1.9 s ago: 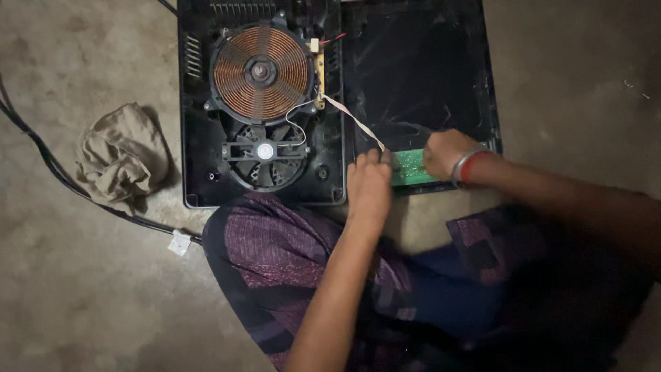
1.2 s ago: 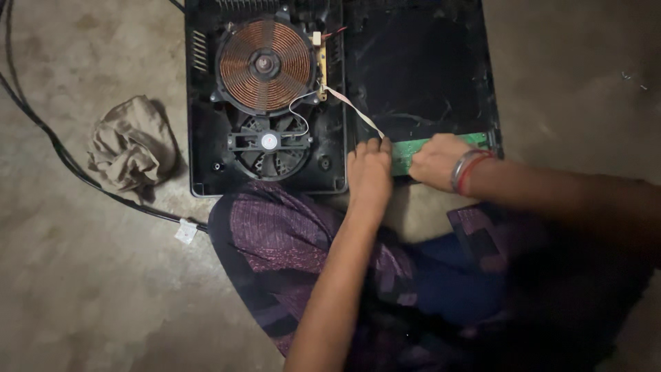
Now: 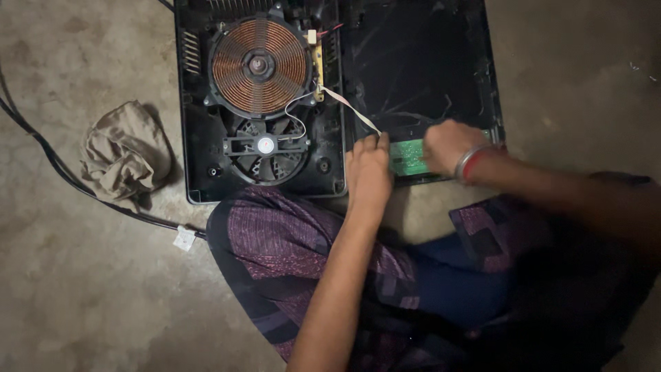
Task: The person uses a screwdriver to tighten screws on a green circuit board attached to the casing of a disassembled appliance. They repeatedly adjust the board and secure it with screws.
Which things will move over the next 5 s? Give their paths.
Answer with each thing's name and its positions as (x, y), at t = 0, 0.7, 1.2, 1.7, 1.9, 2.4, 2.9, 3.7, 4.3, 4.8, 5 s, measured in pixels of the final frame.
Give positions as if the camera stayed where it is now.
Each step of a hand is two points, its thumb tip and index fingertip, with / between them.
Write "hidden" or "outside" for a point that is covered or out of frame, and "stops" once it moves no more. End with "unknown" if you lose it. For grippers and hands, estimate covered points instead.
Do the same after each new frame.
yellow screwdriver: hidden (446, 159) (436, 164) (449, 162) (450, 156) (446, 155) (446, 155) (432, 162) (426, 165) (428, 162) (429, 161)
left hand: (384, 171)/(383, 133) (386, 173)/(383, 134) (387, 170)/(385, 134) (384, 172)/(383, 136) (382, 170)/(383, 138) (382, 170)/(382, 137) (384, 172)/(384, 138) (365, 164)/(360, 124) (364, 160)/(356, 119) (364, 163)/(354, 115) (383, 173)/(346, 118)
right hand: (428, 162)/(432, 156) (447, 165)/(433, 155) (437, 167)/(430, 167) (445, 176)/(442, 166) (447, 164)/(445, 155) (441, 165)/(440, 155) (441, 164)/(442, 153) (432, 166)/(432, 162) (426, 162)/(438, 164) (437, 163)/(434, 165) (429, 169)/(425, 158)

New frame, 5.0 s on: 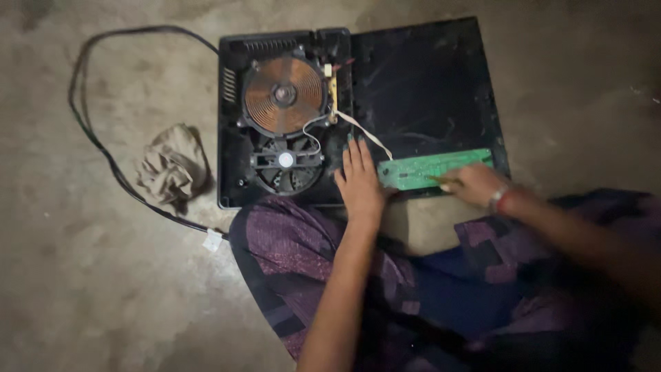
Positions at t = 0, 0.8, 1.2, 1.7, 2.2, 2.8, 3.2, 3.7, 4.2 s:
yellow screwdriver: (442, 180) (486, 166) (482, 163) (473, 164) (471, 165) (478, 156) (489, 162) (485, 161) (475, 164)
black cooktop cover with green circuit board: (426, 107) (426, 107) (426, 107) (426, 107) (426, 107) (410, 109) (423, 107) stops
left hand: (395, 191)/(359, 142) (393, 168)/(347, 143) (385, 166)/(346, 140) (393, 171)/(345, 143) (389, 188)/(340, 144) (376, 194)/(359, 142) (393, 206)/(395, 199) (392, 201)/(392, 195) (395, 210)/(393, 195)
right hand: (442, 187)/(438, 178) (482, 175)/(484, 162) (478, 172)/(478, 160) (469, 174)/(471, 161) (465, 171)/(466, 160) (471, 161)/(477, 153) (476, 164)/(481, 153) (473, 164)/(475, 155) (467, 166)/(472, 170)

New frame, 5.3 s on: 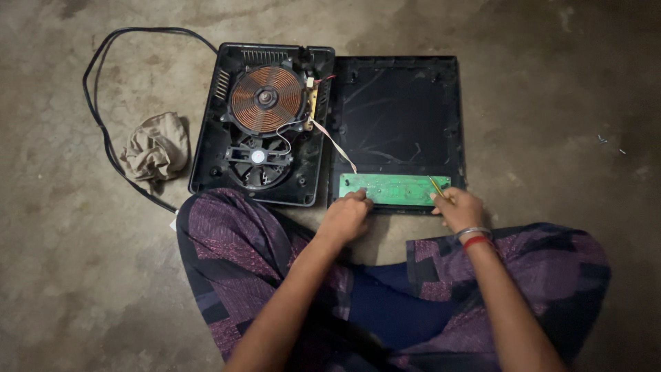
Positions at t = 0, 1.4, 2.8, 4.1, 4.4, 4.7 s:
yellow screwdriver: (442, 194) (480, 182) (408, 178) hidden hidden (398, 198)
left hand: (363, 220)/(367, 208) (357, 196)/(356, 190) (337, 173)/(337, 158) stops
right hand: (433, 195)/(437, 202) (475, 189)/(486, 177) (410, 176)/(418, 169) (393, 181)/(402, 181) (394, 189)/(395, 185) (397, 200)/(408, 205)

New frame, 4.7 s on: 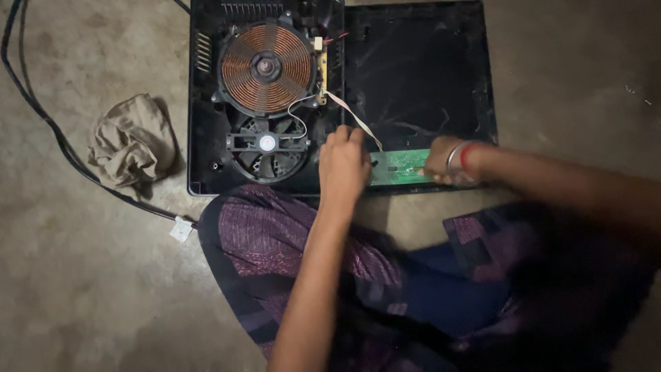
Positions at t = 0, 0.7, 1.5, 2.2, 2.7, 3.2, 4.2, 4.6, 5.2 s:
yellow screwdriver: (422, 172) hidden hidden (426, 174) (442, 170) (458, 165) (455, 168) (444, 173) (447, 166)
left hand: (361, 152)/(361, 137) (364, 148)/(361, 136) (362, 142)/(358, 128) (359, 151)/(354, 136) (357, 149)/(353, 138) (359, 151)/(353, 141) (366, 151)/(363, 140) (378, 173)/(380, 164) (374, 170)/(370, 163)
right hand: (420, 174)/(434, 179) (420, 165)/(426, 170) (420, 174)/(422, 175) (433, 166)/(433, 172) (417, 171)/(415, 166) (454, 176)/(454, 162) (450, 176)/(450, 164) (440, 180)/(444, 169) (444, 168)/(461, 151)

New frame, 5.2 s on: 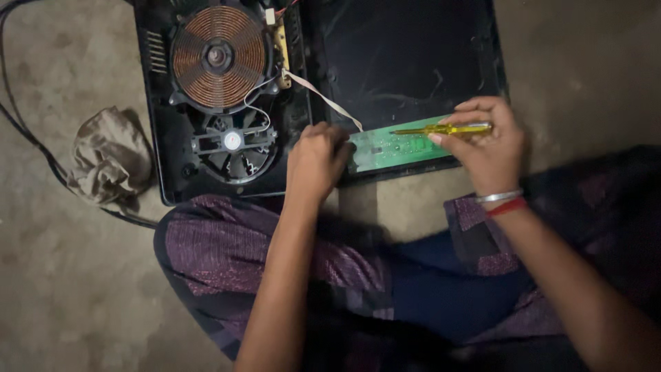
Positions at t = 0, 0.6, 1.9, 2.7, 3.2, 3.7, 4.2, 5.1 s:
yellow screwdriver: (442, 129) (446, 132) (473, 111) (468, 113) (466, 112) (464, 105) (457, 109) (489, 141)
left hand: (350, 147)/(346, 139) (346, 149)/(342, 141) (384, 147)/(380, 133) (386, 145)/(386, 137) (398, 148)/(383, 138) (388, 145)/(386, 137) (391, 146)/(388, 140) (296, 129)/(282, 122)
right hand: (438, 133)/(459, 108) (446, 129)/(462, 112) (484, 97)/(504, 89) (476, 101)/(496, 92) (477, 99)/(496, 91) (477, 92)/(494, 85) (469, 95)/(486, 85) (499, 138)/(509, 123)

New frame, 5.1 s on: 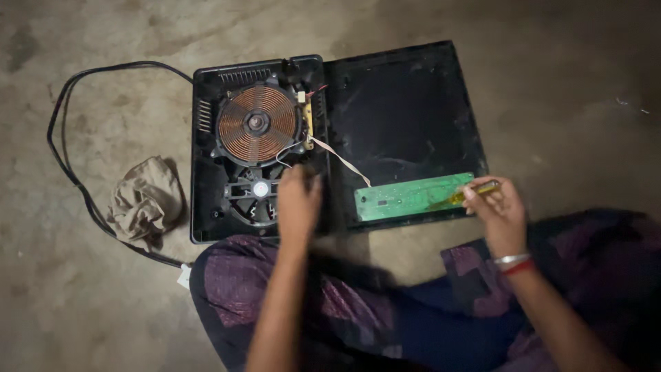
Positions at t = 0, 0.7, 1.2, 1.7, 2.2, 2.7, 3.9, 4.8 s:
yellow screwdriver: (464, 196) (450, 194) (451, 196) (445, 194) (428, 193) (424, 195) (506, 65) (452, 175)
left hand: (319, 180)/(309, 175) (333, 181)/(320, 168) (332, 191)/(317, 177) (333, 193)/(318, 177) (335, 183)/(320, 170) (335, 183)/(319, 169) (358, 76)/outside (323, 180)/(290, 146)
right hand: (470, 193)/(476, 183) (457, 192)/(465, 183) (456, 196)/(470, 183) (449, 194)/(462, 184) (436, 196)/(443, 185) (430, 198)/(437, 186) (513, 86)/(517, 76) (460, 172)/(470, 157)

